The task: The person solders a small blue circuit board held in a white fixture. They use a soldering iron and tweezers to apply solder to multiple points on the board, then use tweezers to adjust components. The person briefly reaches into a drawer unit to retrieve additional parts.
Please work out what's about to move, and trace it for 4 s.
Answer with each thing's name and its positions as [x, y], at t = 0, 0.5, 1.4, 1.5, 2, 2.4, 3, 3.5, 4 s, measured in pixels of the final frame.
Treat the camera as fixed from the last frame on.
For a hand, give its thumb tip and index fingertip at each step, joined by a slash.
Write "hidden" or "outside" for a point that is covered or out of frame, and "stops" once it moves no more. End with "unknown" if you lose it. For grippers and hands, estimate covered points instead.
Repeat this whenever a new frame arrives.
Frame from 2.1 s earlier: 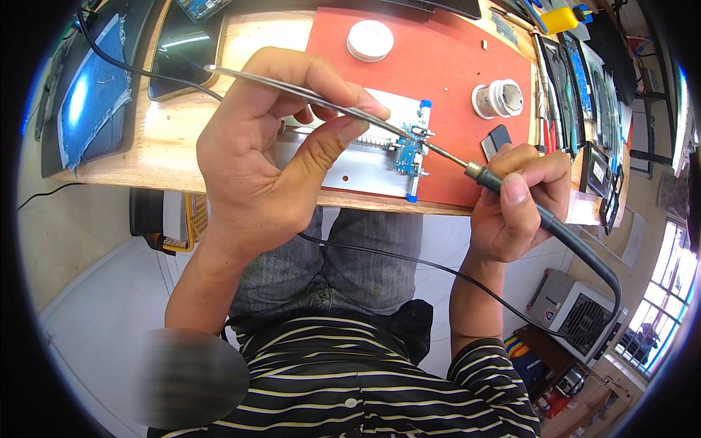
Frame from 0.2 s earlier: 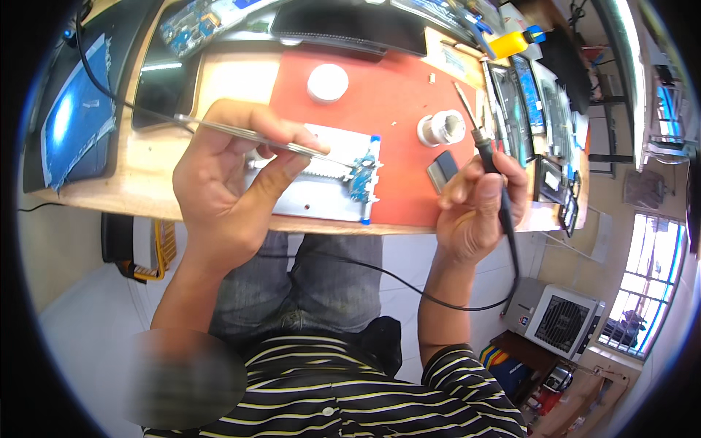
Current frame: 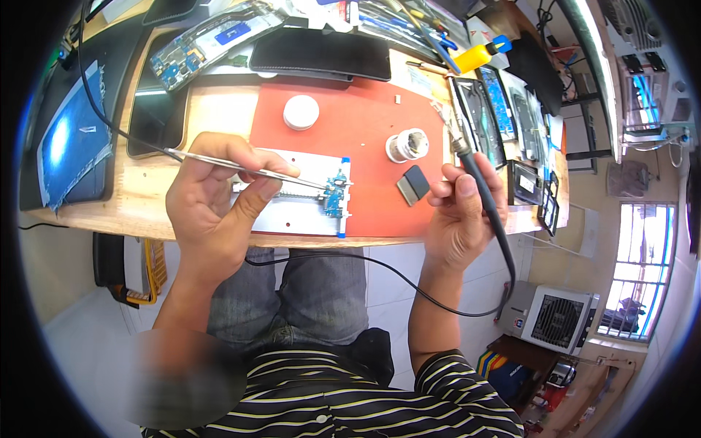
soldering iron with dark handle: [475, 175] [458, 186] [446, 174] [445, 172] [435, 167] [434, 170] [438, 177] stops
metal tweezers: [245, 170] [231, 177] [229, 172] [230, 171] [234, 167] [236, 169] stops
left hand: [277, 181]/[251, 155] [253, 188]/[227, 167] [248, 183]/[224, 159] [248, 183]/[223, 160] [252, 180]/[228, 156] [254, 181]/[230, 157] stops
right hand: [464, 176]/[472, 152] [468, 186]/[454, 166] [435, 171]/[444, 155] [433, 171]/[444, 156] [425, 168]/[431, 144] [420, 171]/[435, 156] [440, 172]/[439, 165] [436, 170]/[438, 168] [440, 165]/[434, 170]

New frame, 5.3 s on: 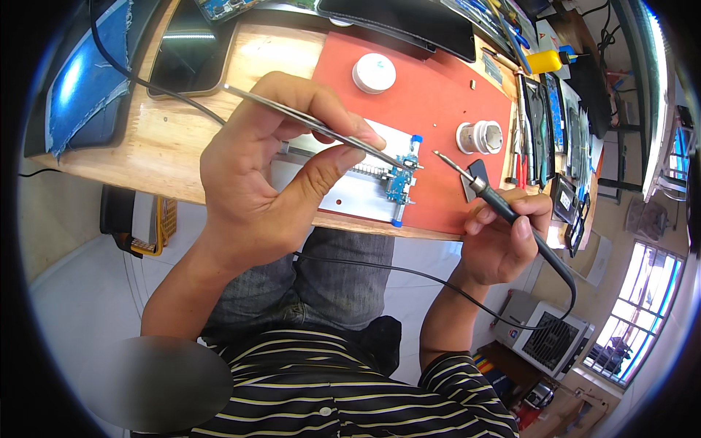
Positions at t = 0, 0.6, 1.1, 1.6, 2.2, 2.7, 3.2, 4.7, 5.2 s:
soldering iron with dark handle: [506, 212] [502, 222] [496, 227] [494, 227] stops
metal tweezers: [320, 128] [321, 127] [324, 125] [326, 122] [329, 122] [327, 122] [321, 119] [312, 112] [312, 112]
left hand: [344, 155]/[337, 121] [345, 155]/[340, 122] [343, 155]/[346, 125] [345, 154]/[349, 125] [347, 154]/[349, 123] [346, 155]/[349, 125] [341, 151]/[343, 120] [337, 145]/[335, 111] [336, 143]/[337, 110]
right hand: [525, 221]/[516, 203] [533, 228]/[512, 213] [515, 227]/[512, 219] [510, 225]/[509, 218] [508, 225]/[508, 218] [508, 226]/[508, 218] [508, 226]/[510, 219] stops

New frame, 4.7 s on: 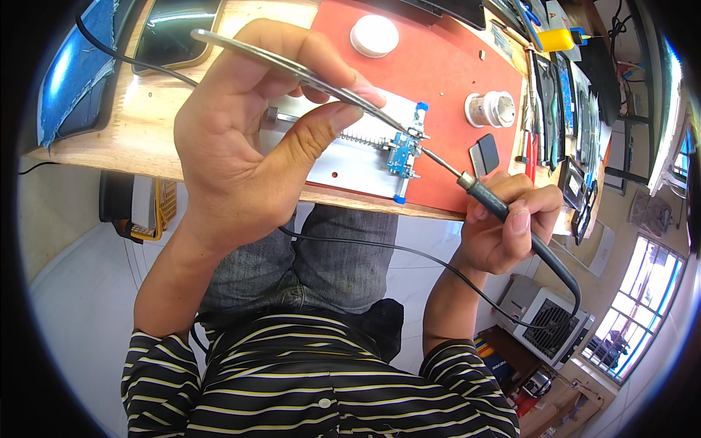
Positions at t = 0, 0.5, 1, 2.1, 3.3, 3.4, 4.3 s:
metal tweezers: [305, 74] [304, 75] [306, 75] hidden [302, 74] [302, 74] [317, 81]

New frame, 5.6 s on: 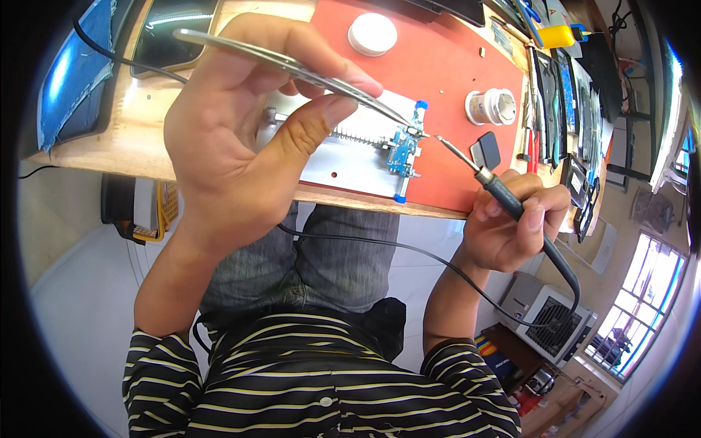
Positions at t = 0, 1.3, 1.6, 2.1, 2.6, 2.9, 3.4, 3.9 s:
soldering iron with dark handle: [513, 206] [500, 221] [511, 219] [520, 219] stops
metal tweezers: [301, 73] [184, 45] [205, 35] [528, 65] [525, 75] stops
left hand: [334, 100]/[328, 54] [180, 63]/[156, 27] [229, 54]/[192, 7] [497, 74]/[531, 72] [498, 82]/[530, 82] [498, 82]/[528, 80] [492, 78]/[526, 76] [500, 82]/[532, 79]
right hand: [538, 208]/[532, 203] [513, 226]/[515, 215] [528, 217]/[523, 213] [532, 208]/[526, 207] [532, 206]/[524, 207] unknown

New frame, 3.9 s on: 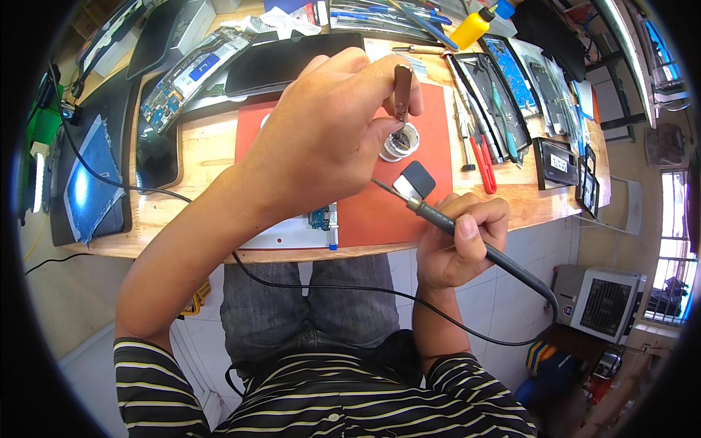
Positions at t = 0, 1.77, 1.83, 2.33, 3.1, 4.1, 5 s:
soldering iron with dark handle: [462, 234] [434, 243] [432, 243] [426, 237] stops
metal tweezers: [402, 101] [239, 185] [239, 184] [244, 180] hidden [236, 178] [235, 178]
left hand: [384, 120]/[403, 105] [268, 200]/[244, 177] [269, 197]/[244, 175] [270, 195]/[247, 173] unknown
right hand: [466, 218]/[468, 220] [441, 241]/[455, 227] [439, 238]/[453, 225] [434, 235]/[447, 222] stops

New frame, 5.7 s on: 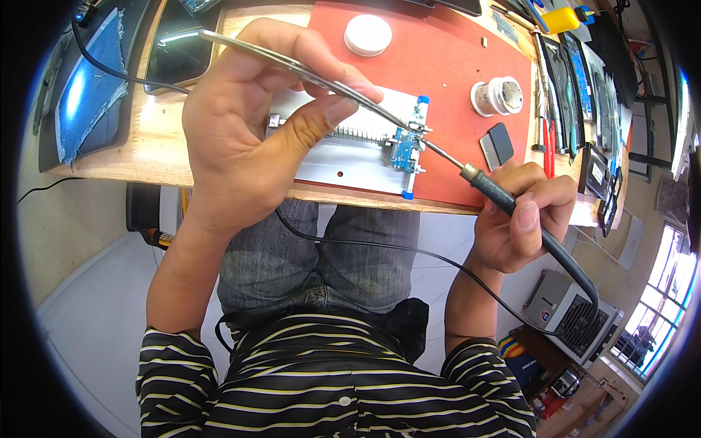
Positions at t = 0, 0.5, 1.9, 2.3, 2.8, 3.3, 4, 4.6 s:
metal tweezers: [312, 76] [313, 75] [316, 77] [315, 77] [315, 77] [320, 81] [78, 211] [99, 286]
left hand: [342, 105]/[325, 65] [342, 106]/[325, 68] [345, 108]/[331, 72] [344, 110]/[332, 72] [342, 109]/[331, 70] [348, 110]/[332, 71] [100, 216]/[65, 208] [114, 287]/[89, 283]

